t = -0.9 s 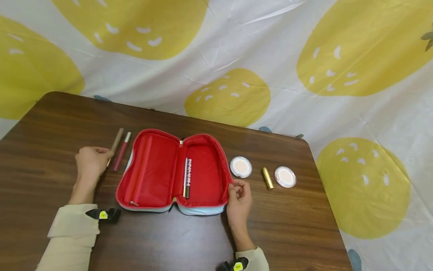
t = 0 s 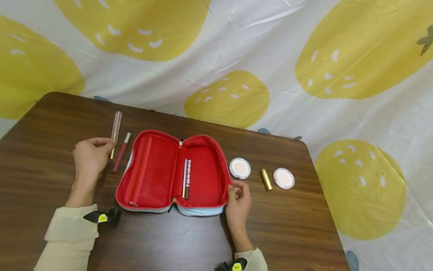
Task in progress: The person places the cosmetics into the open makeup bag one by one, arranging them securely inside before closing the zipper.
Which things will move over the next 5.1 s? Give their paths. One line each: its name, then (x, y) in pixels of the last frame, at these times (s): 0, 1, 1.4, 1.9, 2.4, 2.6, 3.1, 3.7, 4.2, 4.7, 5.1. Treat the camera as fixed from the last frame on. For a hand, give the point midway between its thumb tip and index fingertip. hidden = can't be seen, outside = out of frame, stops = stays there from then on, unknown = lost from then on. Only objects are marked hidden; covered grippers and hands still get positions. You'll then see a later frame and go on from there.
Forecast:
brown and gold makeup pen: (115, 135) (140, 137) (152, 142) (166, 149) (181, 158) (185, 162) (189, 166) (192, 168) (193, 171) (193, 174) (193, 175)
left hand: (121, 141) (147, 141) (158, 145) (171, 152) (185, 160) (189, 165) (193, 168) (195, 170) stops

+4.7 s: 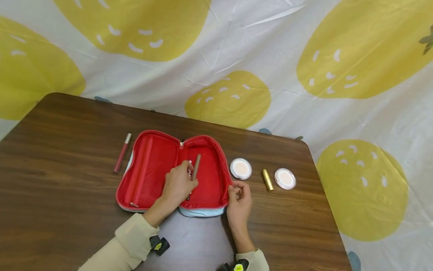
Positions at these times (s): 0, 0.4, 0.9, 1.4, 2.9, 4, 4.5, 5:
left hand: (198, 174) (198, 171) (200, 173) (200, 176) (201, 182) (173, 148) (145, 138) (135, 141)

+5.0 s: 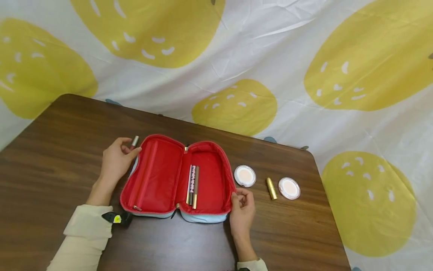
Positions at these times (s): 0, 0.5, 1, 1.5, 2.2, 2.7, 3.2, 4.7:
left hand: (142, 143) (138, 146) (136, 149) (136, 151) (135, 153) (134, 153) (132, 153) (131, 142)

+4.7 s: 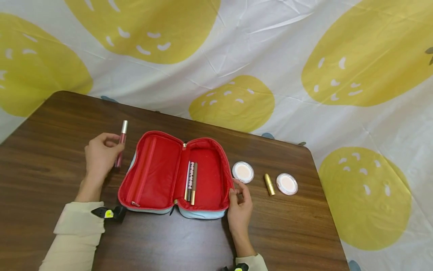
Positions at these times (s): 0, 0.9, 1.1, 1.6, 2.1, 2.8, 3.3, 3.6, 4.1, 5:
red lip gloss tube with silver cap: (121, 144) (149, 147) (156, 150) (165, 156) (177, 161) (193, 170) (196, 176) (197, 178) stops
left hand: (129, 140) (156, 143) (161, 145) (171, 151) (182, 156) (197, 162) (201, 167) (202, 170) (202, 170) (207, 177)

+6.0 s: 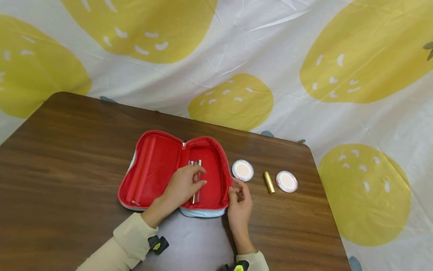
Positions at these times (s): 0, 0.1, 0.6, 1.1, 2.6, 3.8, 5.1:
left hand: (208, 176) (205, 173) (167, 153) (148, 153) (142, 153) stops
right hand: (233, 181) (233, 181) (234, 181) (235, 180) (243, 162) stops

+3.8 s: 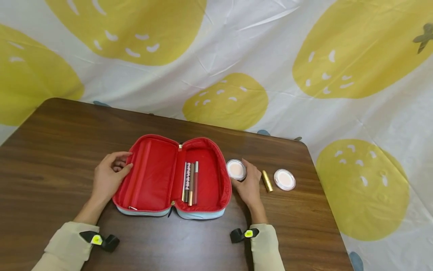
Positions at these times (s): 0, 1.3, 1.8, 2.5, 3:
round clear powder compact: (235, 169) (240, 169) (243, 166) (237, 163) (224, 165)
right hand: (237, 167) (239, 165) (241, 162) (235, 160) (222, 163)

